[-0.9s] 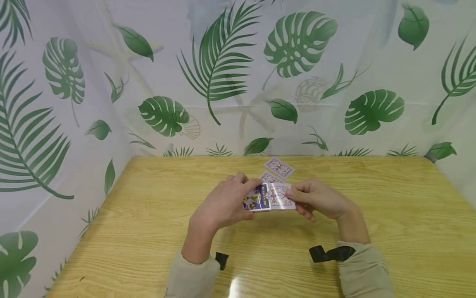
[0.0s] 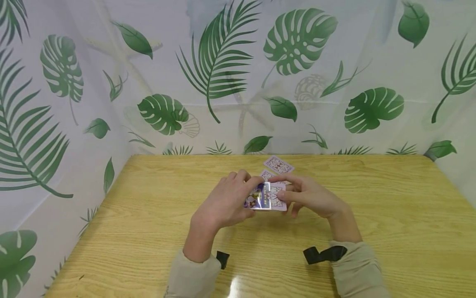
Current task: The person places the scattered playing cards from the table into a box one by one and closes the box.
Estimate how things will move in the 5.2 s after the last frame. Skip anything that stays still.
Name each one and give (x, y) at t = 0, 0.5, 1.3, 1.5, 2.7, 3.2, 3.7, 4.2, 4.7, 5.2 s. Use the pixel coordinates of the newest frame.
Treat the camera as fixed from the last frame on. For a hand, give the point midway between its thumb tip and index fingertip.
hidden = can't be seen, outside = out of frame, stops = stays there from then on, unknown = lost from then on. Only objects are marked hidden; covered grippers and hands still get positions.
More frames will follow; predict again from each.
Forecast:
purple playing card box: (255, 196) (258, 199) (260, 199) (260, 199) (256, 197) (252, 195) (247, 194) (244, 193) stops
left hand: (266, 193) (269, 194) (269, 195) (269, 195) (266, 194) (261, 191) (257, 192) (253, 191) stops
right hand: (278, 184) (274, 186) (274, 188) (273, 188) (272, 186) (277, 182) (285, 182) (292, 181) (288, 172) (295, 175)

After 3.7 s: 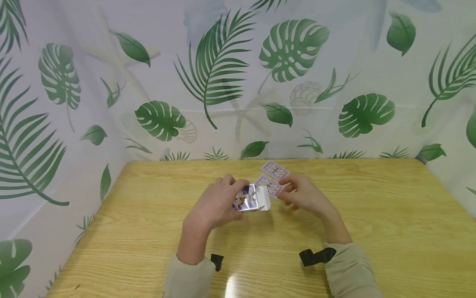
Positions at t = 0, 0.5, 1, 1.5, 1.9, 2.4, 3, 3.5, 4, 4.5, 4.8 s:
purple playing card box: (245, 199) (241, 197) (240, 197) stops
pink-backed playing card: (275, 171) (275, 171) (275, 171) (279, 173) (288, 179) (294, 189) (305, 197) (304, 196) (302, 195) (300, 186) (298, 183)
pink-backed playing card: (270, 185) (270, 185) (270, 185) (266, 188) (276, 191) (281, 188) stops
right hand: (282, 185) (289, 185) (285, 176) (291, 179) (298, 183) (306, 193) (311, 200) (311, 194) (311, 187) (311, 179) (309, 175)

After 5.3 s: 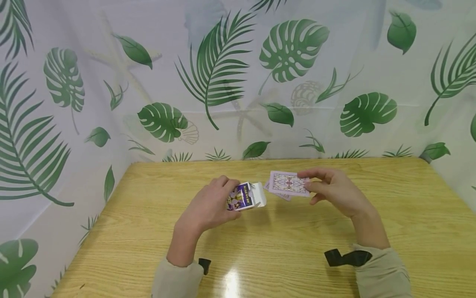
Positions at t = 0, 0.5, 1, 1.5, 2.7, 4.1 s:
pink-backed playing card: (289, 184) (282, 194) (279, 198) (279, 197) (278, 197) (274, 199)
left hand: (248, 195) (251, 197) (254, 199) stops
right hand: (302, 178) (296, 187) (293, 188) (292, 189) (298, 194) (294, 196)

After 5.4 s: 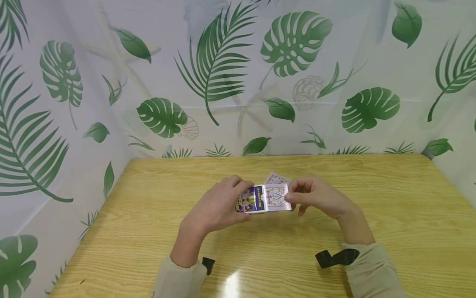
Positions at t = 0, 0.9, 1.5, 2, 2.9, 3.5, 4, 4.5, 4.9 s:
purple playing card box: (249, 199) (252, 201) (252, 201) (253, 201) (259, 203) (259, 203) (251, 199) (239, 192) (238, 193)
right hand: (291, 194) (280, 189) (278, 191) (278, 191) (274, 194) (274, 195) (275, 194) (281, 192) (288, 189)

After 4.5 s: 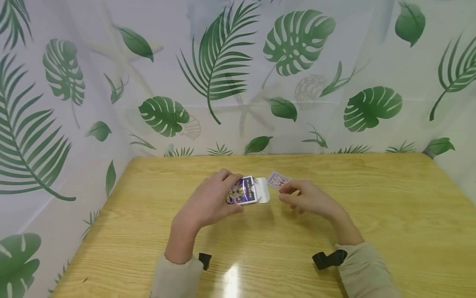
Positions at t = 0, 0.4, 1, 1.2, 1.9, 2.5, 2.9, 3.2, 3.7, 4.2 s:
pink-backed playing card: (280, 182) (280, 184) (294, 189) (296, 190) (297, 189) (298, 170) (290, 173) (285, 174) (278, 190) (278, 195)
right hand: (283, 191) (289, 188) (304, 196) (306, 192) (311, 183) (314, 168) (306, 170) (303, 171) (295, 183) (293, 186)

